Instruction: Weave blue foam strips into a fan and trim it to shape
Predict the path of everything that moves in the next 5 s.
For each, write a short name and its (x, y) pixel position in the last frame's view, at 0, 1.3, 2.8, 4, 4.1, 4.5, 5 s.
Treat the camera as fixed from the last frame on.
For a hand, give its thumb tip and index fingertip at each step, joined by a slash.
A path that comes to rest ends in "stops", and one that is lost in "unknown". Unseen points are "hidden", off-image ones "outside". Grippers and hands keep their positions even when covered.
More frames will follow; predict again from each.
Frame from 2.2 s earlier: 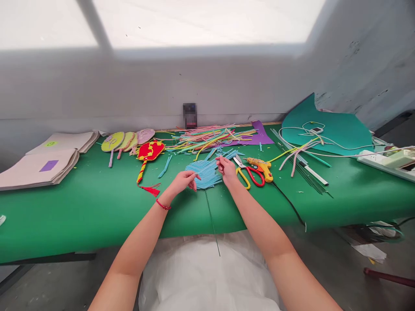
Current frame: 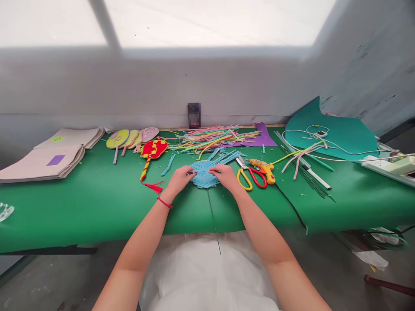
left hand: (196, 174)/(197, 174) (188, 169)/(190, 169) (203, 197)/(201, 184) (208, 196)/(203, 182) stops
right hand: (209, 172)/(208, 172) (210, 177)/(211, 180) (211, 184)/(212, 188) (210, 183)/(212, 186) (210, 183)/(211, 183) (210, 184)/(210, 185) (209, 183)/(207, 184)

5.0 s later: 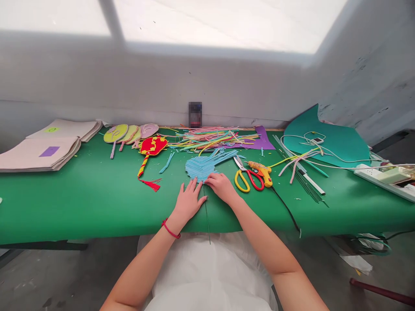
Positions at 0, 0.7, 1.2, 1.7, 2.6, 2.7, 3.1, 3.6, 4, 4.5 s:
right hand: (208, 182)/(205, 184) (208, 179)/(205, 184) (220, 179)/(213, 180) (218, 186)/(211, 182) (217, 185)/(213, 183) (217, 184)/(213, 182) (222, 178)/(219, 174) (215, 179)/(214, 181) stops

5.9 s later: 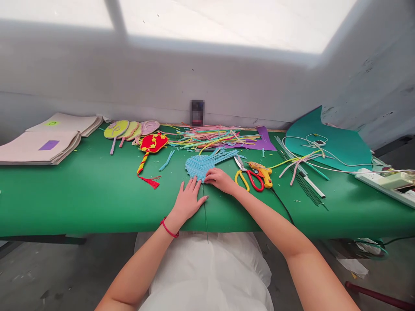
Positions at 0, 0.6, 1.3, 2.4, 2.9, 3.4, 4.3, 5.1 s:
yellow hot glue gun: (263, 172) (263, 172) (263, 172) (262, 172) (276, 160) (214, 169) (219, 168) (215, 170)
left hand: (206, 196)/(200, 181) (207, 196)/(202, 181) (206, 195)/(204, 182) (206, 195)/(205, 182) (189, 180)/(193, 175) (188, 173)/(187, 174) (191, 178)/(190, 179) (191, 181)/(191, 182)
right hand: (205, 181)/(204, 183) (203, 179)/(203, 184) (212, 179)/(211, 180) (259, 170)/(266, 175) (276, 162)/(279, 167) (208, 179)/(220, 171) (217, 178)/(226, 170) (217, 179)/(221, 171)

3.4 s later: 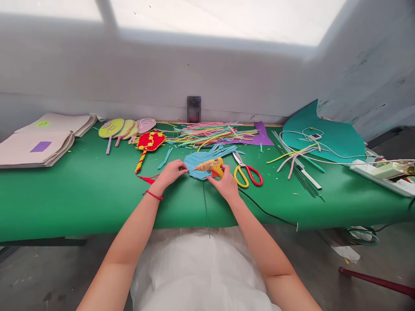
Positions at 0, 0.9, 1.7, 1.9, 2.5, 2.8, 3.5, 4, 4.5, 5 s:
left hand: (188, 172)/(187, 173) (190, 176)/(190, 177) (191, 179)/(191, 180) (191, 181)/(191, 182) (189, 178)/(192, 174) stops
right hand: (208, 176)/(219, 168) (217, 175)/(225, 167) (217, 176)/(221, 168) (216, 177)/(219, 169) stops

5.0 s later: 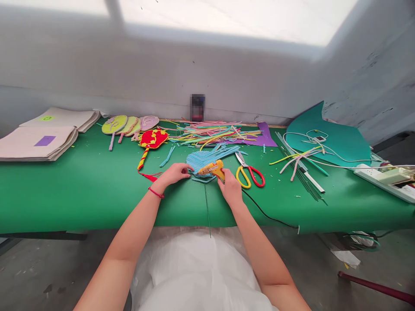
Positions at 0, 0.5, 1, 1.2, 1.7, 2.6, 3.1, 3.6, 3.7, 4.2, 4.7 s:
yellow hot glue gun: (214, 168) (217, 170) (218, 170) (219, 170) (232, 171) (233, 172) (235, 172) (260, 164) (268, 161) (273, 165) (277, 167)
right hand: (220, 178)/(220, 171) (223, 180)/(222, 172) (224, 179)/(223, 172) (225, 180)/(224, 173) (234, 181)/(236, 173) (237, 182)/(238, 175) (238, 183)/(241, 175) (253, 173)/(264, 169) (261, 170)/(273, 167) (261, 159)/(264, 157) (221, 168)/(218, 169)

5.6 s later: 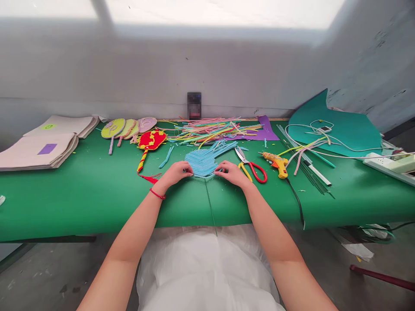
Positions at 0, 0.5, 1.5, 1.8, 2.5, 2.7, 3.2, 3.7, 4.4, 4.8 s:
left hand: (194, 174)/(193, 176) (192, 173)/(191, 174) (200, 184)/(199, 170) (206, 192)/(201, 177) (208, 191)/(204, 178) (208, 191)/(204, 178) (207, 190)/(203, 177) (207, 190)/(203, 178) (185, 177)/(184, 173) (187, 176)/(184, 177)
right hand: (215, 172)/(215, 173) (217, 172)/(217, 173) (216, 172)/(217, 174) (217, 171)/(217, 174) (217, 171)/(215, 173) (217, 170)/(215, 173) (215, 182)/(211, 171) (213, 183)/(209, 175) (216, 181)/(210, 174) (216, 181)/(210, 175)

